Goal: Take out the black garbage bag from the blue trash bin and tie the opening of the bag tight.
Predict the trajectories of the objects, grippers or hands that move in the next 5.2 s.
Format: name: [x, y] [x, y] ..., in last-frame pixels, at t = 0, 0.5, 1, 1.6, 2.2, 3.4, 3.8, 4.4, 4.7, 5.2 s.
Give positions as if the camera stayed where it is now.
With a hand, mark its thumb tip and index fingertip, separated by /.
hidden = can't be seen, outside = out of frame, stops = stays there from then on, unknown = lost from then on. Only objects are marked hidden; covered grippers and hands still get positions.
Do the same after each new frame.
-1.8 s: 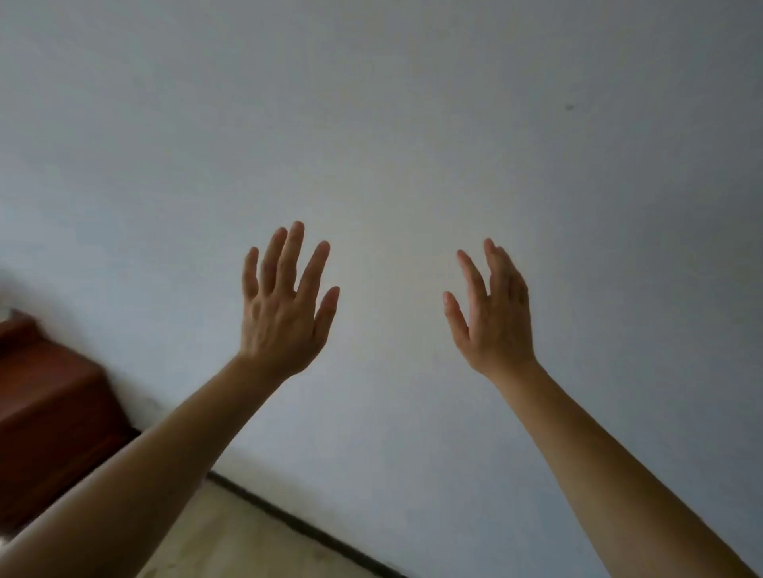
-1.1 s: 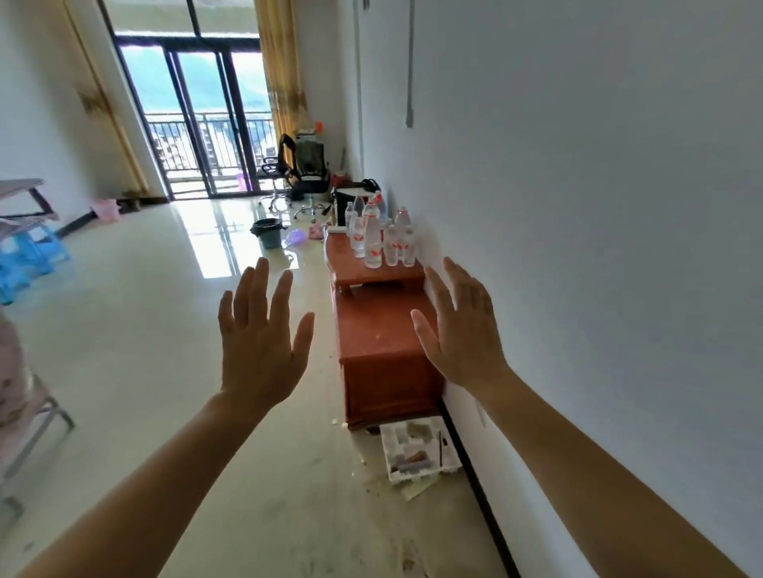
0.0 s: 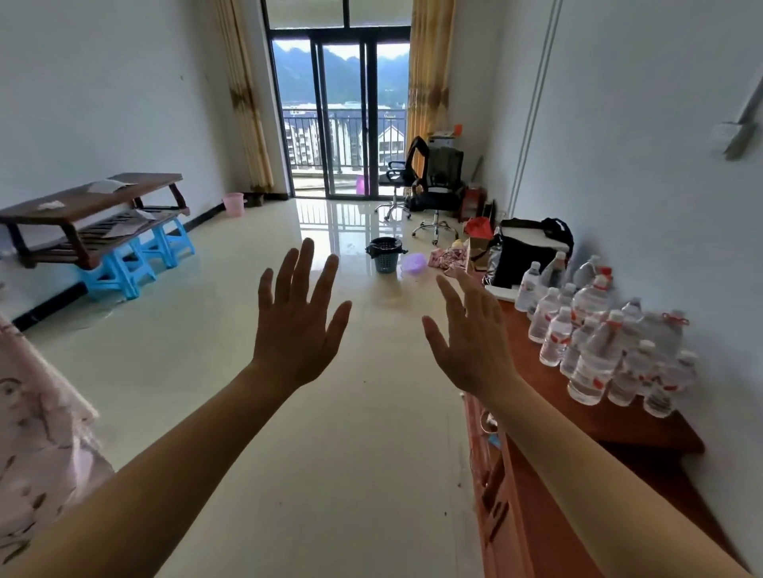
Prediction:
left hand: [344, 304]/[329, 258] [352, 192]/[343, 170] [347, 157]/[342, 144] [373, 149]/[371, 138] [373, 148]/[371, 142] [376, 219]/[372, 219] [370, 250]/[370, 257] [367, 239]/[368, 243] [370, 231]/[369, 234] [373, 230]/[373, 234]
right hand: [427, 318]/[444, 280] [395, 202]/[403, 184] [374, 169]/[381, 158] [392, 156]/[397, 150] [389, 153]/[394, 151] [398, 221]/[403, 222] [400, 242]/[399, 252] [398, 241]/[400, 242] [397, 229]/[401, 227] [397, 241]/[400, 245]

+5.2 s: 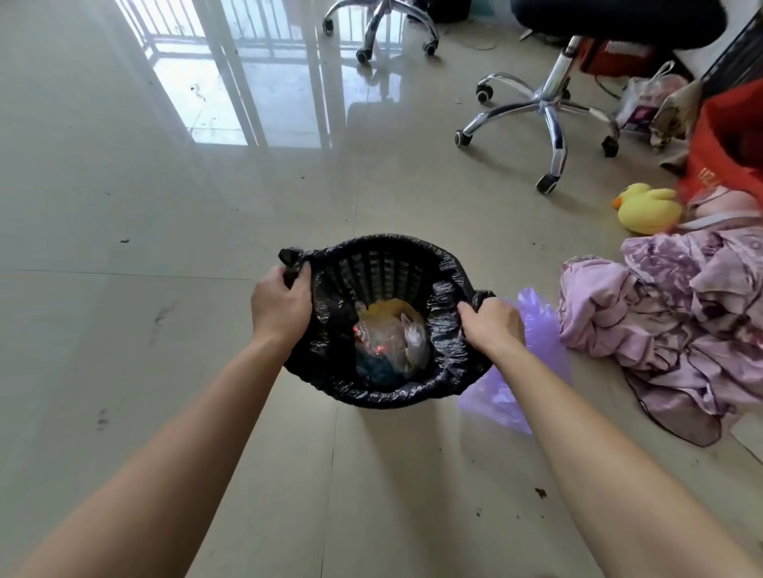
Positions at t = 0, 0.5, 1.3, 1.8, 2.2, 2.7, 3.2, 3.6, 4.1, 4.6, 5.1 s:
black garbage bag: [381, 322] [416, 271] [414, 295] [424, 297] [402, 299] [409, 288] [203, 135] [200, 336] [257, 403] [255, 395] [253, 401]
left hand: [309, 259]/[309, 284] [351, 176]/[344, 183] [389, 286]/[325, 251] [415, 244]/[315, 215] [365, 224]/[361, 230] [318, 183]/[338, 204] outside [69, 229]/[72, 221] [221, 326]/[216, 305] [206, 277]/[211, 292] [253, 332]/[248, 324]
right hand: [462, 304]/[476, 322] [511, 178]/[499, 199] [498, 277]/[542, 255] [448, 338]/[490, 276] [402, 260]/[423, 242] [471, 212]/[469, 230] outside [215, 219]/[228, 251] [259, 321]/[273, 337] [264, 332]/[277, 346] [268, 317]/[274, 338]

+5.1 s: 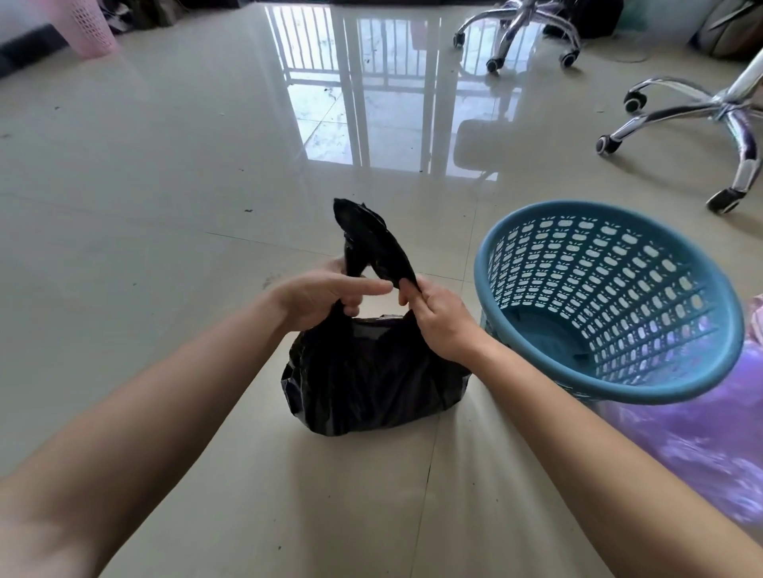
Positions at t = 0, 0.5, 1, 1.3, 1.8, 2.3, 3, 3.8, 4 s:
black garbage bag: [374, 372] [378, 375] [376, 364] [365, 350] [357, 347] [360, 349] stops
left hand: [390, 289]/[387, 278] [380, 259]/[365, 275] [377, 250]/[392, 275] [350, 236]/[365, 246] [357, 259]/[350, 249] [352, 273]/[347, 266] [343, 266]/[335, 244] [336, 270]/[333, 239] [335, 270]/[332, 242]
right hand: [404, 279]/[405, 305] [389, 287]/[395, 287] [447, 222]/[441, 216] [426, 237]/[419, 225] [401, 283]/[422, 248] [393, 286]/[388, 291] [412, 298]/[383, 301] [386, 290]/[385, 291] [373, 289]/[372, 287]

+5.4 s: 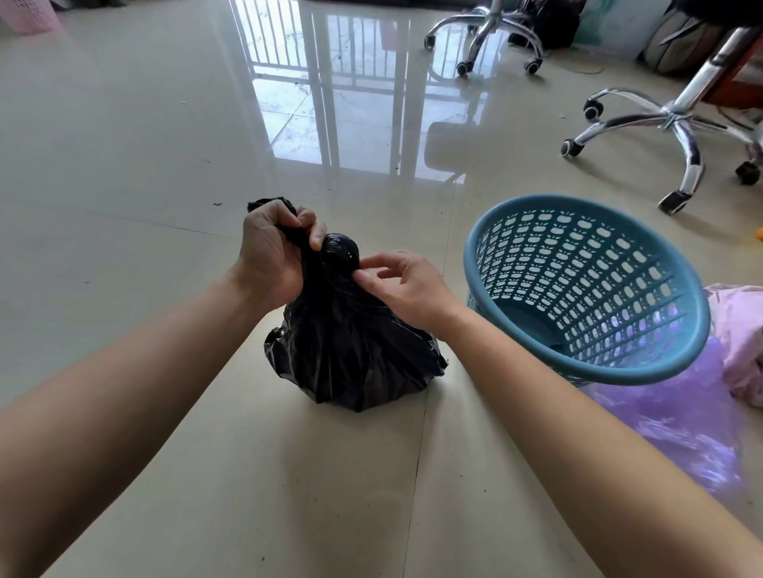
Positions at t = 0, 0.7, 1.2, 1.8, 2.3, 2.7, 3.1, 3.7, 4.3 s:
black garbage bag: [352, 337] [353, 327] [325, 335] [336, 344] [338, 337] [344, 346] [334, 322] [327, 337] [329, 355]
left hand: [302, 228]/[299, 227] [292, 233]/[283, 221] [228, 243]/[218, 230] [231, 288]/[243, 300] [245, 252]/[270, 280] [315, 296]/[314, 301] [288, 246]/[305, 276] [289, 296]/[296, 323] [303, 348]/[305, 352]
right hand: [351, 272]/[350, 266] [404, 222]/[395, 223] [338, 260]/[348, 241] [435, 309]/[432, 314] [381, 265]/[382, 255] [370, 301]/[372, 303] [381, 269]/[371, 280] [355, 306]/[354, 295] [353, 334]/[354, 335]

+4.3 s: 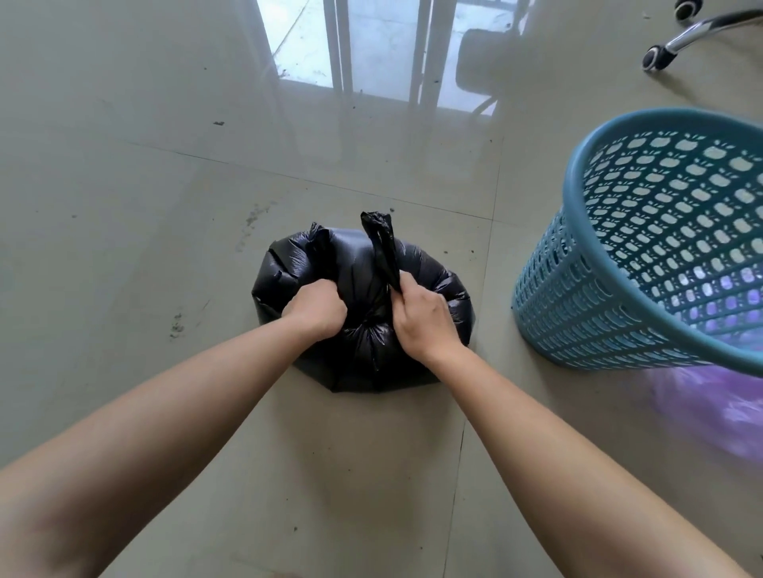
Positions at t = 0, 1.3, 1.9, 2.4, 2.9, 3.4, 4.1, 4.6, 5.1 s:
black garbage bag: [364, 312] [394, 313] [395, 317] [401, 314] [395, 294] [390, 294] [383, 290] [386, 295] [395, 319]
left hand: [332, 303]/[335, 308] [371, 193]/[380, 210] [402, 245]/[422, 254] [406, 230]/[420, 253] [357, 185]/[387, 194] [356, 191]/[345, 216] [389, 245]/[351, 224] [398, 258]/[368, 227] [392, 269]/[361, 231]
right hand: [394, 289]/[394, 290] [409, 263]/[410, 258] [416, 271]/[409, 273] [421, 164]/[409, 171] [493, 137]/[478, 147] [496, 162]/[480, 180] [418, 250]/[423, 252] [439, 279]/[470, 286] [415, 281]/[399, 256]

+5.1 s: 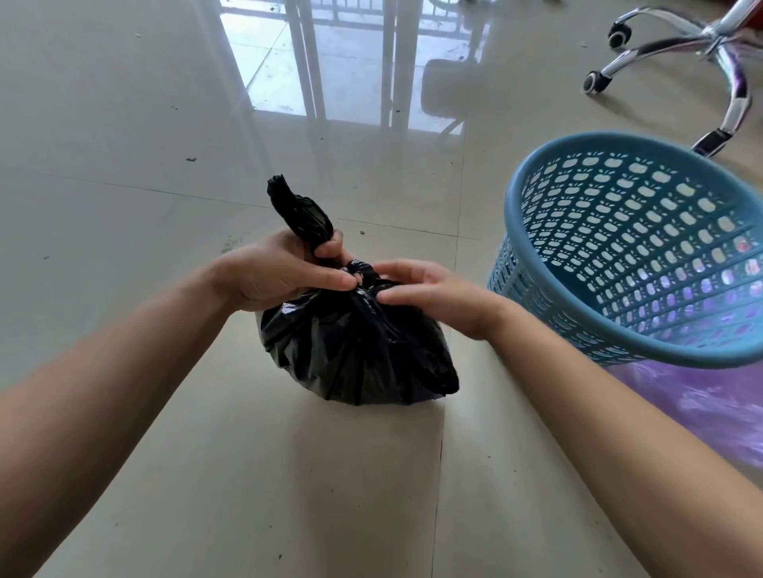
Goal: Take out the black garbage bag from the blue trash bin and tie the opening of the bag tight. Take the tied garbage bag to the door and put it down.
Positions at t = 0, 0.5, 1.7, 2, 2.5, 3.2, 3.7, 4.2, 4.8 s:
black garbage bag: [361, 337] [374, 342] [384, 345] [384, 343] [385, 347] [374, 305] [396, 181] hidden hidden
left hand: [353, 290]/[320, 258] [335, 263]/[330, 259] [360, 262]/[355, 248] [363, 260]/[358, 254] [346, 292]/[340, 287] [310, 264]/[304, 258] [216, 81]/[246, 91] unknown
right hand: [379, 300]/[364, 277] [379, 291]/[369, 282] [387, 271]/[387, 266] [394, 253]/[396, 251] [431, 312]/[437, 304] [419, 276]/[420, 248] [529, 96]/[504, 119] unknown

